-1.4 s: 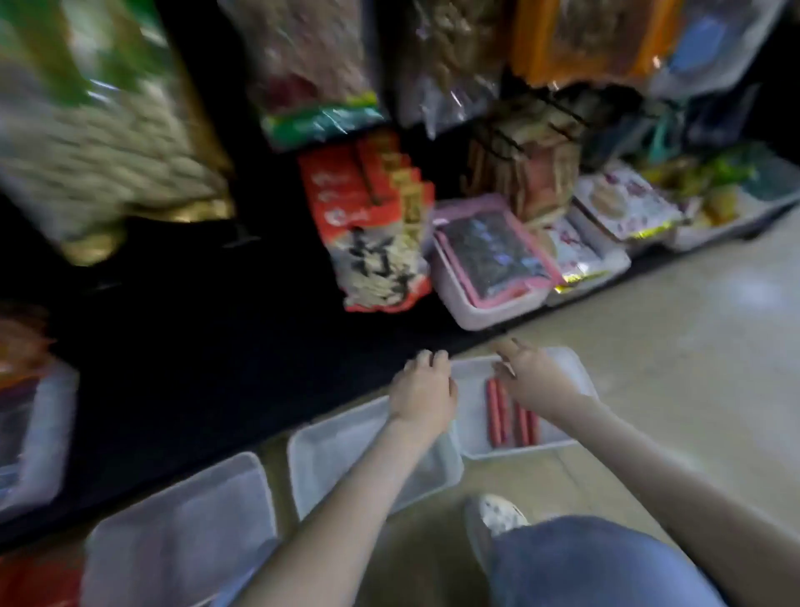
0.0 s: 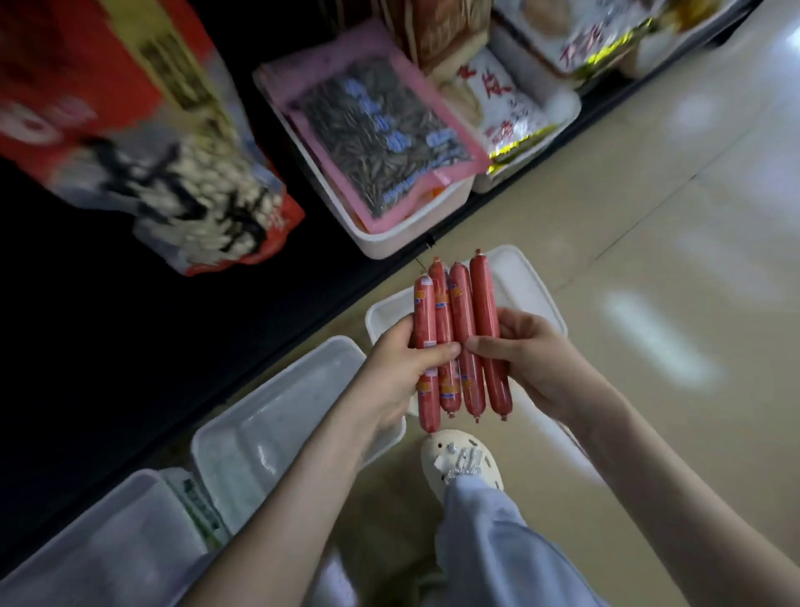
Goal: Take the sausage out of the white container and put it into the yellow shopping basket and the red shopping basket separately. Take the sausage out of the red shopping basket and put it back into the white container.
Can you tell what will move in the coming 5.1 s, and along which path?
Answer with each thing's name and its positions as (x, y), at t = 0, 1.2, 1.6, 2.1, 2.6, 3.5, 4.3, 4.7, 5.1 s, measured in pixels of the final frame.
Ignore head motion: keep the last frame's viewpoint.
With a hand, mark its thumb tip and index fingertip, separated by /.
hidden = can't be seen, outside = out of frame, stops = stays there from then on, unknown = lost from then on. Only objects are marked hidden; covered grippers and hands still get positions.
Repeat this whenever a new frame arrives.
pair of thin red sausages: (436, 344) hidden hidden outside outside hidden outside stops
pair of thin red sausages: (481, 335) hidden hidden outside outside outside outside stops

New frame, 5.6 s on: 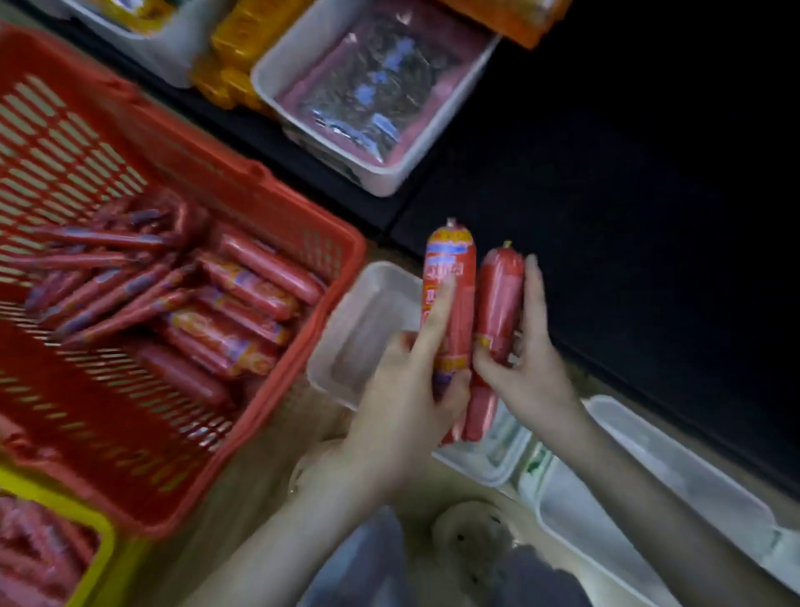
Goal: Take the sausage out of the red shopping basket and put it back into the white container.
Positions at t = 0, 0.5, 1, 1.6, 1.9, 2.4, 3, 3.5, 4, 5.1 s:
thick red sausage: (448, 319) (454, 372) (393, 367) (400, 385) (374, 423) stops
thick red sausage: (492, 335) (477, 412) (499, 353) (443, 375) (420, 351) (370, 387) stops
thick red sausage: (221, 342) (221, 342) (221, 342) (221, 342) (221, 342) (221, 342) (221, 342) (188, 325) (310, 272) (367, 362)
left hand: (465, 370)/(445, 271) (455, 392)/(434, 342) (399, 383)/(365, 348) (416, 396)/(384, 372) (381, 415)/(342, 364) (375, 419)/(347, 369) (210, 286)/(179, 237) (251, 326)/(182, 287) (312, 364)/(291, 287) (256, 324)/(231, 299)
right hand: (466, 349)/(525, 259) (465, 402)/(498, 362) (485, 381)/(513, 333) (435, 398)/(462, 342) (415, 371)/(432, 321) (371, 420)/(359, 361) (293, 227)/(318, 162) (235, 300)/(189, 229) (297, 282)/(289, 192) (310, 331)/(254, 287)

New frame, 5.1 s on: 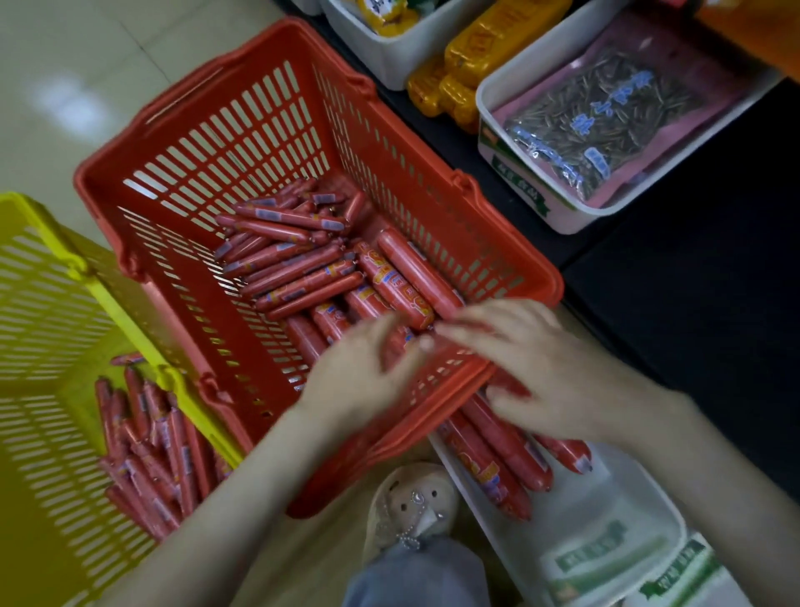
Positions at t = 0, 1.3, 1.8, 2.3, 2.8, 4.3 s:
thick red sausage: (332, 323) (455, 249) (558, 403) (529, 370) (533, 391) (575, 394)
left hand: (420, 334)/(390, 299) (475, 361)/(465, 228) (472, 466)/(456, 441) (464, 465)/(458, 433) (467, 458)/(468, 410) (550, 468)/(554, 419)
right hand: (482, 362)/(437, 300) (450, 251)/(430, 236) (560, 438)/(575, 387) (553, 434)/(551, 373) (532, 443)/(546, 380) (569, 366)/(602, 293)

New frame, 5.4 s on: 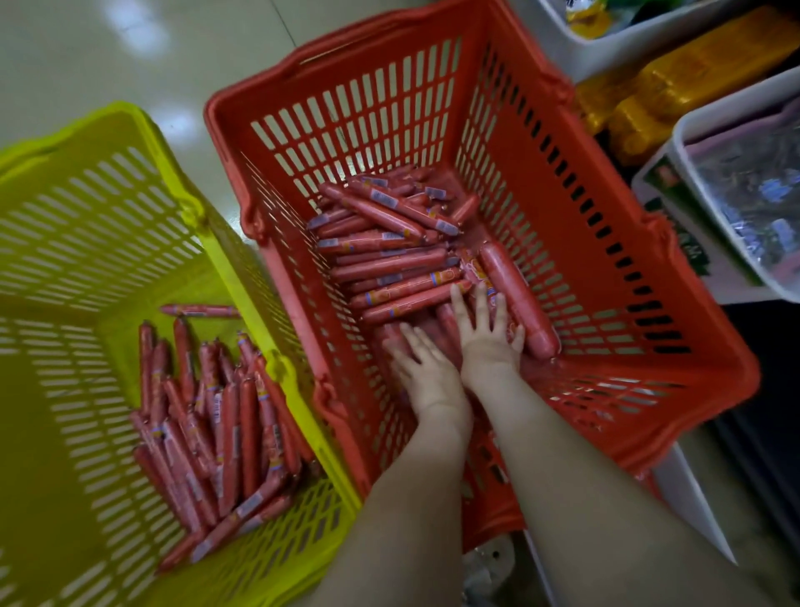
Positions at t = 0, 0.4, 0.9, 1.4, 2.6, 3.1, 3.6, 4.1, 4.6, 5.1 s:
thick red sausage: (396, 344) (417, 339) (426, 301) (382, 254) (651, 486) (676, 453) (677, 463) (679, 473) (680, 483) (680, 483)
thick red sausage: (481, 285) (481, 285) (472, 292) (457, 322) (494, 335) (494, 335) (481, 315) (470, 297) (743, 338) (605, 508)
left hand: (427, 357)/(412, 335) (441, 366)/(418, 314) (447, 372)/(415, 255) (407, 328)/(365, 218) (656, 482)/(609, 399) (683, 492)/(634, 409) (471, 351)/(462, 325) (485, 343)/(450, 308) (619, 438)/(594, 350) (565, 542)/(563, 452)
right hand: (462, 353)/(456, 288) (468, 366)/(457, 283) (461, 324)/(497, 289) (425, 325)/(477, 286) (639, 528)/(662, 477) (647, 457)/(690, 433) (490, 287)/(501, 207) (469, 308)/(482, 261) (657, 352)/(701, 277) (581, 560)/(609, 495)

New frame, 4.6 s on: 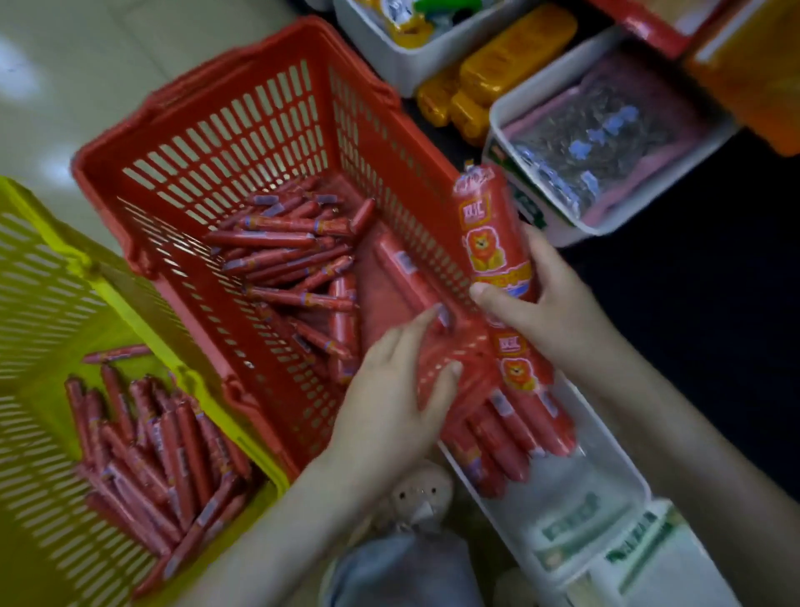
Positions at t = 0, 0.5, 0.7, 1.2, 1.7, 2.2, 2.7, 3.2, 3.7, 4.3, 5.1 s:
thick red sausage: (501, 278) (506, 433) (509, 415) (487, 377) (526, 410) stops
thick red sausage: (414, 280) (414, 280) (414, 280) (414, 280) (414, 280) (395, 278) (381, 277) (447, 223) (511, 440) (489, 425) hidden
left hand: (463, 370)/(440, 308) (490, 471)/(478, 399) (484, 459)/(484, 403) (476, 439)/(467, 387) (502, 462)/(495, 408) (376, 330)/(353, 282) (356, 342)/(355, 290) (430, 302)/(397, 244) (483, 431)/(467, 375) (467, 427)/(458, 381) (350, 331)/(338, 294)
right hand: (474, 299)/(492, 238) (508, 482)/(522, 424) (504, 438)/(529, 399) (479, 412)/(495, 368) (513, 423)/(537, 373) (376, 271)/(369, 202) (402, 329)/(369, 269) (486, 309)/(467, 206) (538, 516)/(519, 444) (486, 444)/(488, 397) (519, 311)/(547, 254)

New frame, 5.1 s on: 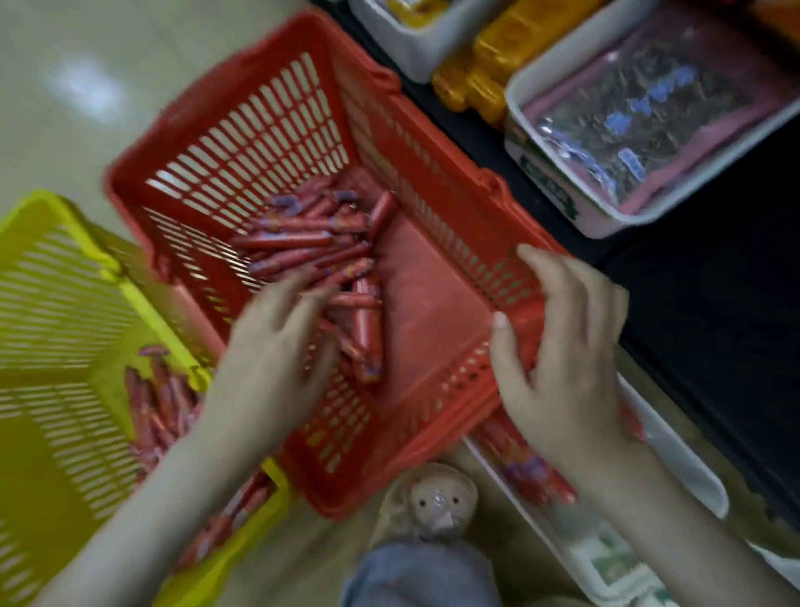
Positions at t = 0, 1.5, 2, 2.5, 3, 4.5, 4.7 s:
thick red sausage: (368, 328) (397, 248) (637, 432) (503, 469) (490, 437) (510, 466) (507, 459)
left hand: (332, 330)/(327, 292) (251, 312)/(235, 295) (417, 386)/(421, 339) (491, 444)/(474, 399) (485, 440)/(462, 385) (506, 469)/(492, 416) (498, 468)/(489, 419)
right hand: (506, 309)/(537, 244) (382, 291)/(366, 223) (633, 512)/(657, 399) (539, 534)/(520, 467) (487, 471)/(486, 421) (559, 468)/(547, 427) (564, 466)/(554, 422)

